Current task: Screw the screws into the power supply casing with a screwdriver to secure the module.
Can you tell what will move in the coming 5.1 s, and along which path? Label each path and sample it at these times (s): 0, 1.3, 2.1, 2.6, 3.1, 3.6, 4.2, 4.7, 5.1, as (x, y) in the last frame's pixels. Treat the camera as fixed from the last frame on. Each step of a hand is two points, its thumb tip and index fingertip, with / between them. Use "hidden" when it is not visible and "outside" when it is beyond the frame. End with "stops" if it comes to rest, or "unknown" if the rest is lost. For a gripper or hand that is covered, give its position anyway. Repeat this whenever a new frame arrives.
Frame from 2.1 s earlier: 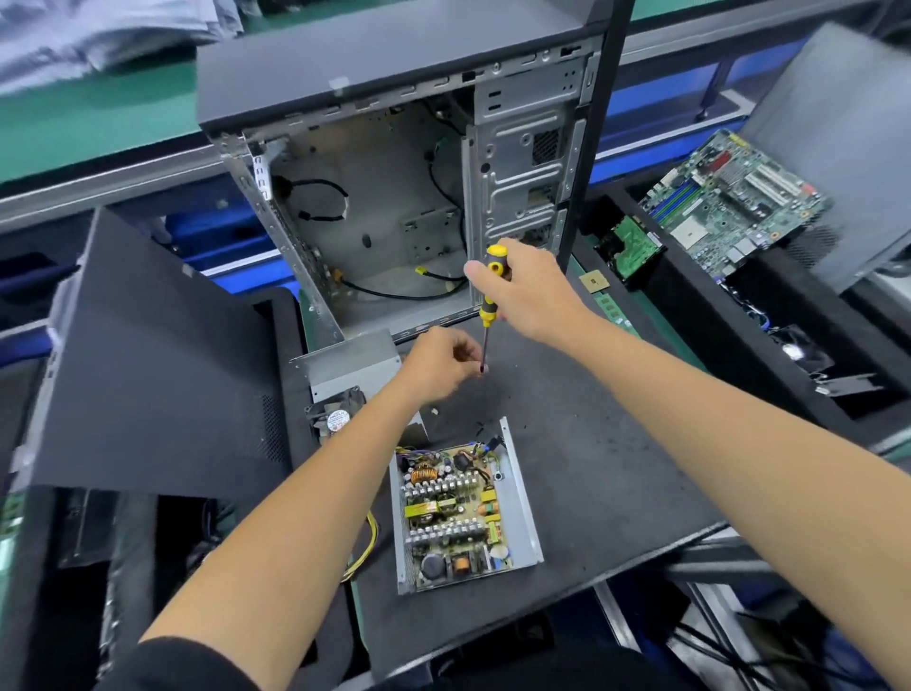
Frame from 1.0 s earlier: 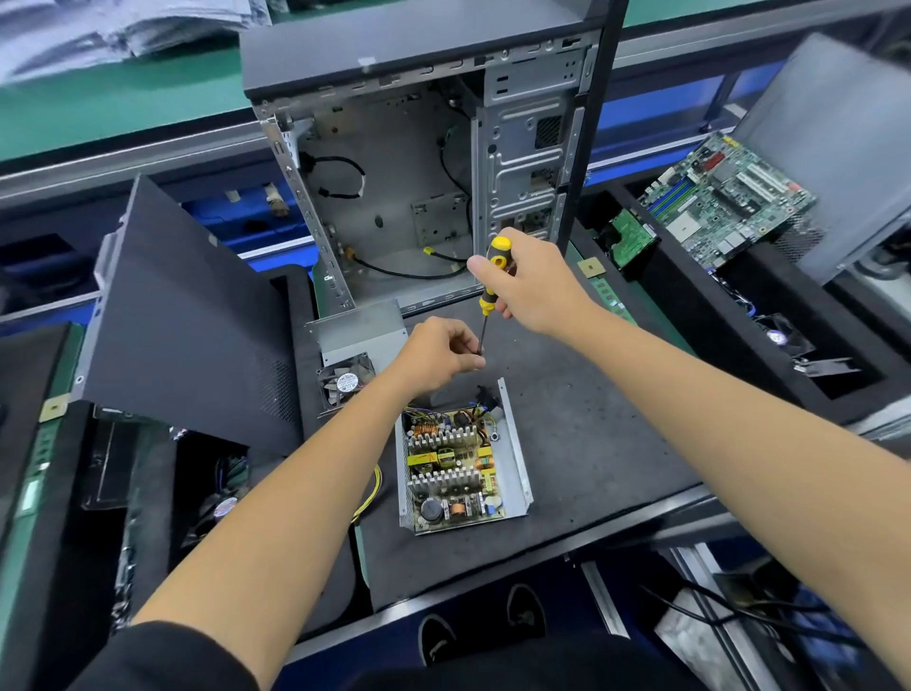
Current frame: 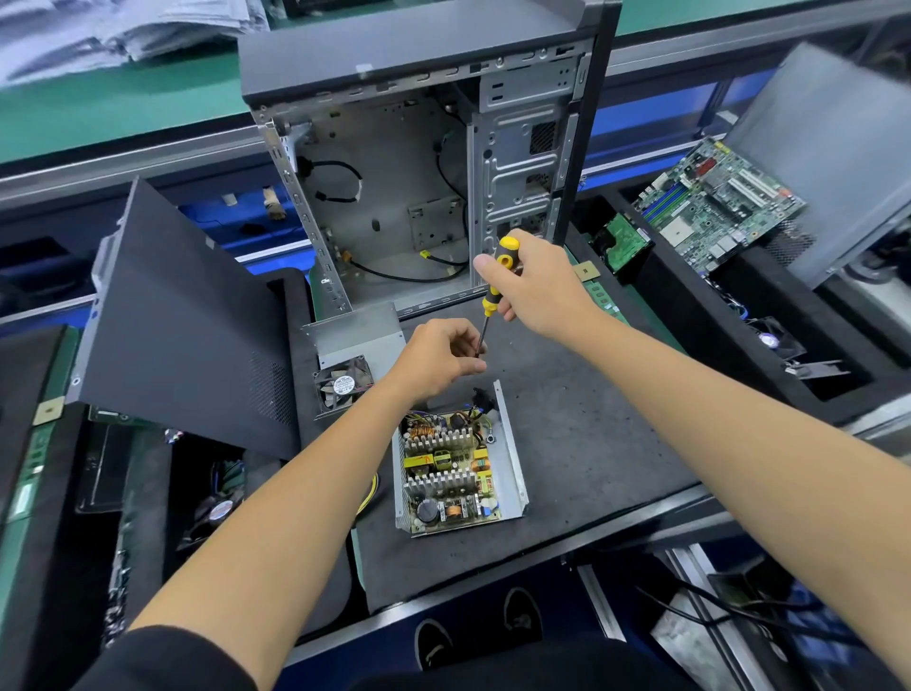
yellow and black screwdriver: (495, 291) (535, 287) (532, 305) (532, 299) (507, 277) (486, 282) (484, 287) (477, 301) (485, 297)
open metal power supply module: (454, 466) (456, 471) (462, 477) (462, 473) (453, 441) (449, 442) (446, 438) stops
small black screw: (480, 353) (509, 352) (511, 371) (511, 362) (482, 348) (462, 353) (467, 362) (461, 370) (465, 371)
left hand: (484, 365)/(483, 352) (526, 370)/(470, 395) (505, 412)/(499, 402) (510, 415)/(503, 402) (456, 392)/(474, 379) (453, 390)/(466, 380) (446, 384)/(470, 364) (442, 383)/(469, 374) (442, 379)/(467, 358)
right hand: (480, 249)/(505, 267) (528, 250)/(551, 266) (522, 272)/(547, 284) (523, 264)/(547, 277) (502, 237)/(523, 252) (479, 238)/(503, 254) (475, 244)/(501, 256) (463, 259)/(492, 272) (475, 253)/(504, 265)

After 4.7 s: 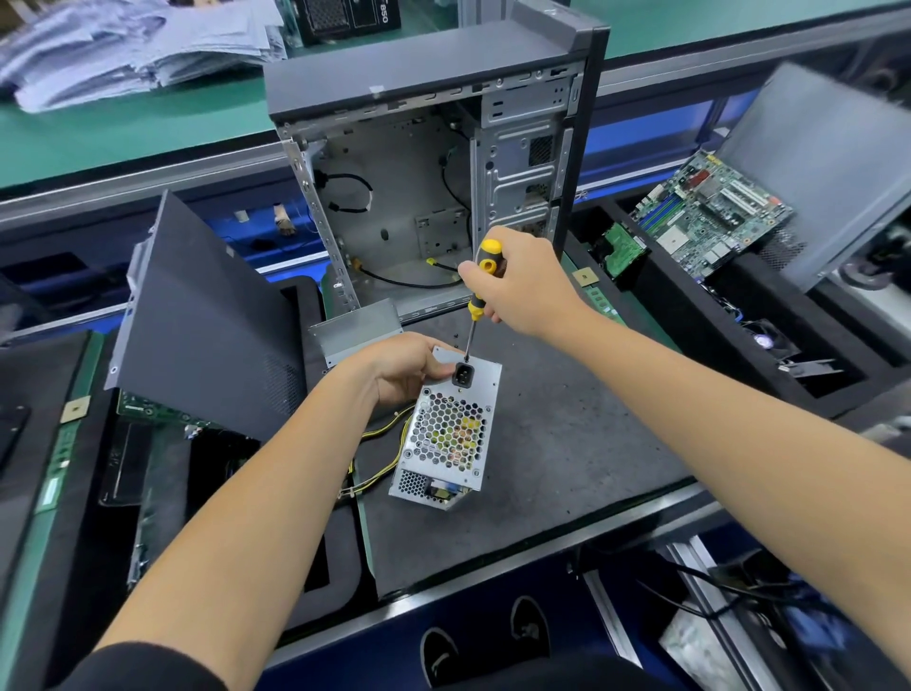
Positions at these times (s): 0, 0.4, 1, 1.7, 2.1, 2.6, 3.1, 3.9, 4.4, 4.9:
yellow and black screwdriver: (480, 295) (487, 291) (483, 290) (487, 285) (486, 287) (478, 294) (487, 297) (465, 303) (461, 303) (455, 301)
left hand: (448, 376)/(473, 366) (447, 372)/(471, 352) (469, 372)/(472, 358) (468, 362)/(474, 358) (468, 364)/(469, 360) (469, 363)/(469, 361) (465, 375)/(468, 352) (454, 374)/(459, 353) (448, 369)/(454, 351) (444, 365)/(451, 352)
right hand: (467, 257)/(493, 267) (477, 250)/(504, 261) (475, 246)/(496, 261) (478, 240)/(497, 257) (475, 243)/(497, 257) (461, 257)/(495, 264) (475, 257)/(506, 268) (469, 294)/(456, 293) (458, 293)/(456, 292) (441, 285)/(457, 289)

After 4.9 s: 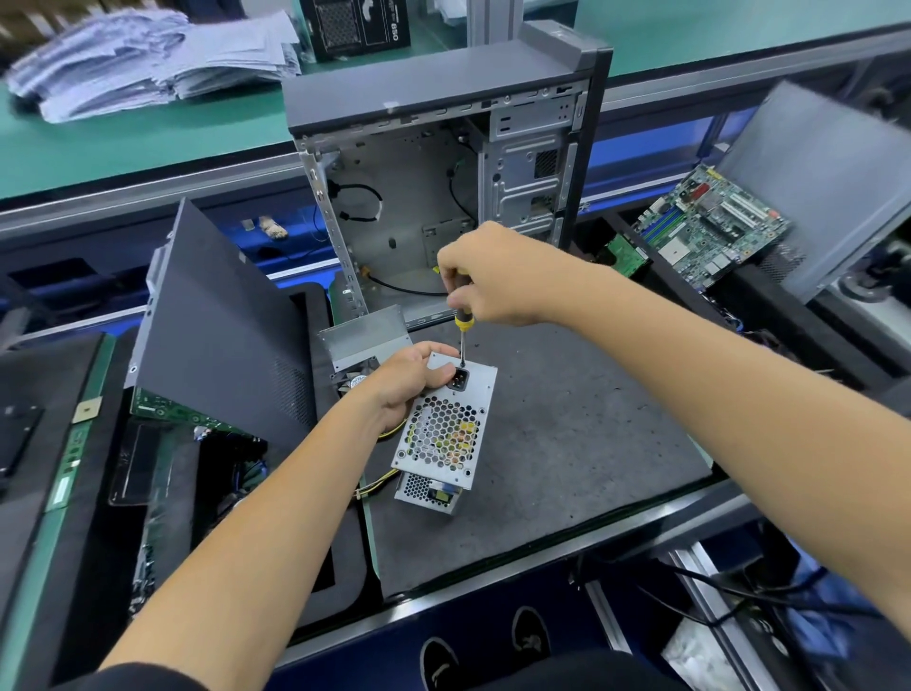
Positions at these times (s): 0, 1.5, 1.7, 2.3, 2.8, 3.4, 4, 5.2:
yellow and black screwdriver: (464, 306) (463, 304) (464, 316) (467, 313) (461, 310) (466, 319) (461, 317) (500, 282)
right hand: (451, 291)/(466, 295) (458, 288)/(467, 288) (449, 289)/(466, 285) (442, 276)/(480, 280) (456, 300)/(455, 297) (438, 279)/(472, 278) (445, 284)/(474, 281) (461, 257)/(473, 258)

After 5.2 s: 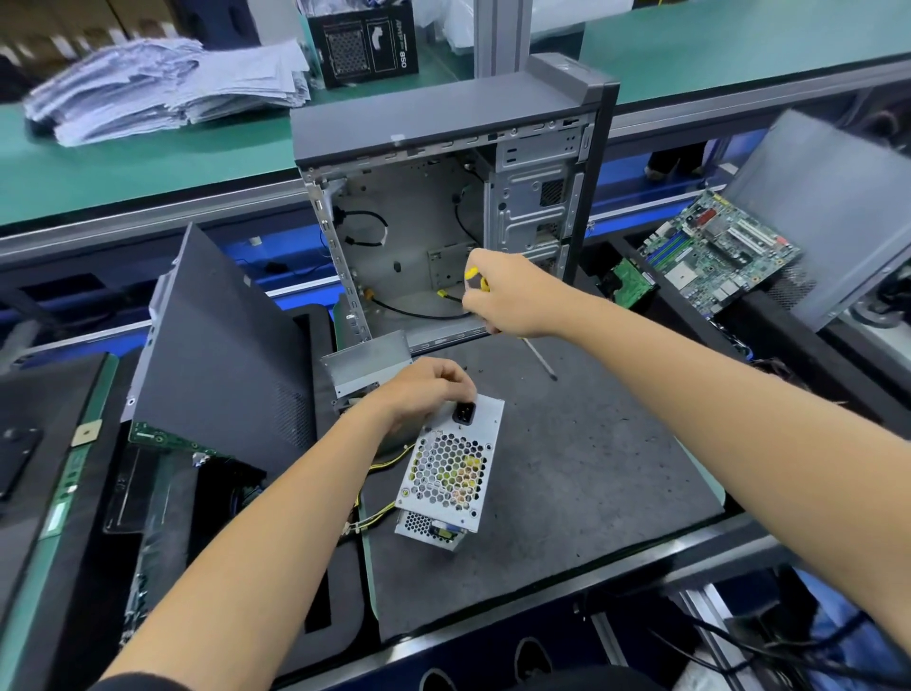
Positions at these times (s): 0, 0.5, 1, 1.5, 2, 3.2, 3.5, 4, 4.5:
yellow and black screwdriver: (505, 316) (494, 340) (465, 365) (458, 365) (509, 323) (490, 295) (491, 295) (481, 292) (466, 345)
small black screw: hidden hidden hidden hidden hidden (477, 370) (475, 366) (465, 367) (461, 427)
left hand: (470, 394)/(472, 394) (431, 359)/(433, 370) (441, 371)/(450, 375) (443, 369)/(450, 370) (460, 310)/(456, 302) (479, 379)/(482, 370) (477, 375)/(484, 369) (463, 375)/(472, 366) (469, 424)/(472, 409)
right hand: (466, 291)/(478, 292) (495, 355)/(505, 353) (471, 372)/(473, 367) (465, 370)/(468, 367) (455, 299)/(469, 305) (474, 236)/(503, 269) (474, 236)/(500, 266) (456, 235)/(485, 267) (430, 326)/(459, 325)

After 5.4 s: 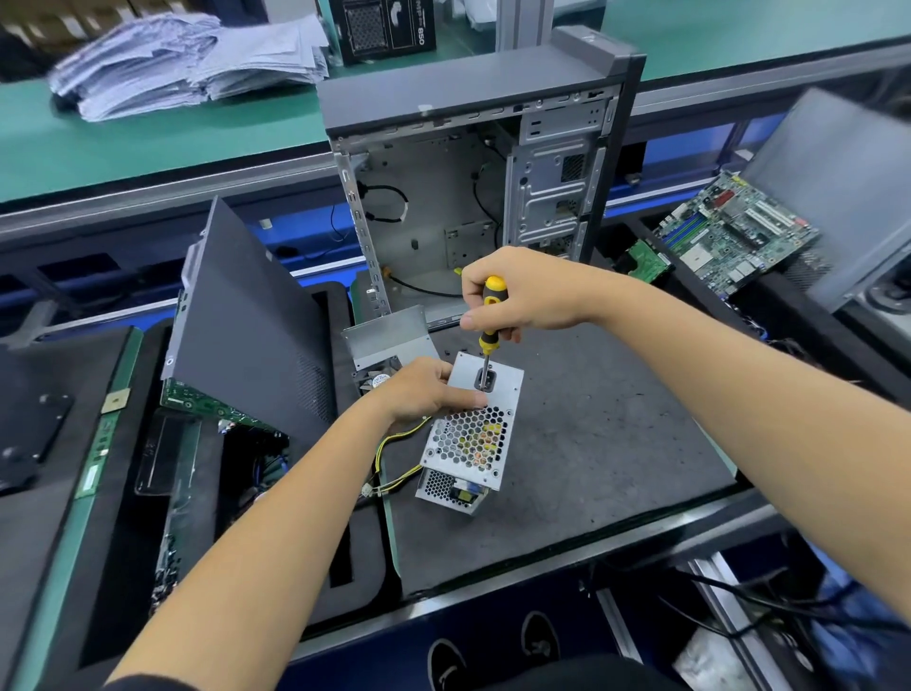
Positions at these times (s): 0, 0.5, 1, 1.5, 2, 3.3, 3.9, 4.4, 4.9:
yellow and black screwdriver: (490, 329) (493, 330) (491, 340) (485, 341) (486, 350) (496, 351) (487, 349) (490, 339) (483, 340)
left hand: (486, 406)/(482, 398) (478, 405)/(487, 390) (476, 405)/(482, 387) (474, 402)/(481, 386) (473, 400)/(478, 383) (473, 397)/(481, 382) stops
right hand: (461, 316)/(489, 308) (489, 319)/(489, 313) (495, 339)/(486, 329) (483, 328)/(480, 327) (464, 309)/(498, 311) (471, 318)/(511, 314) (463, 317)/(489, 321) (457, 306)/(504, 307) (465, 322)/(476, 311)

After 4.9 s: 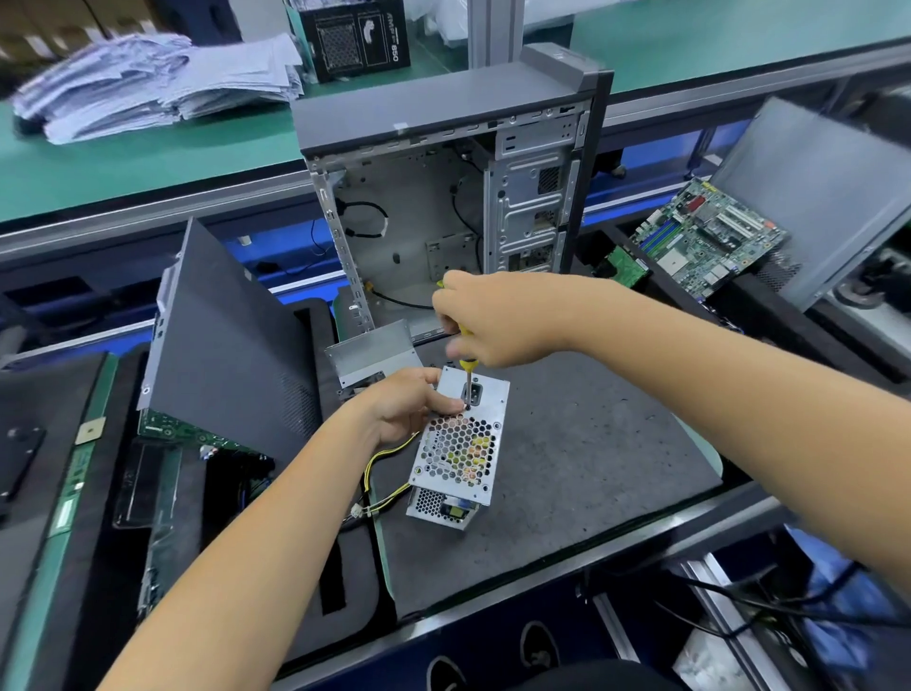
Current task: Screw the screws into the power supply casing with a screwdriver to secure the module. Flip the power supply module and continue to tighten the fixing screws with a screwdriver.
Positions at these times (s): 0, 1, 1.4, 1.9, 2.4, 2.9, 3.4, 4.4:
yellow and black screwdriver: (468, 356) (469, 357) (467, 345) (451, 351) (450, 349) (450, 386) (480, 402) (601, 309)
open metal power supply module: (460, 449) (458, 448) (459, 448) (459, 448) (465, 452) (475, 455) (497, 469) (556, 355)
left hand: (461, 411)/(472, 392) (460, 412)/(471, 392) (460, 411)/(468, 394) (461, 410)/(459, 380) (476, 418)/(477, 414) (449, 406)/(442, 432) (451, 457)/(439, 458) (518, 279)/(501, 274)
right hand: (450, 339)/(460, 327) (458, 336)/(471, 329) (456, 357)/(458, 344) (427, 361)/(469, 340) (457, 357)/(463, 353) (478, 403)/(471, 391) (512, 427)/(503, 411) (653, 354)/(638, 320)

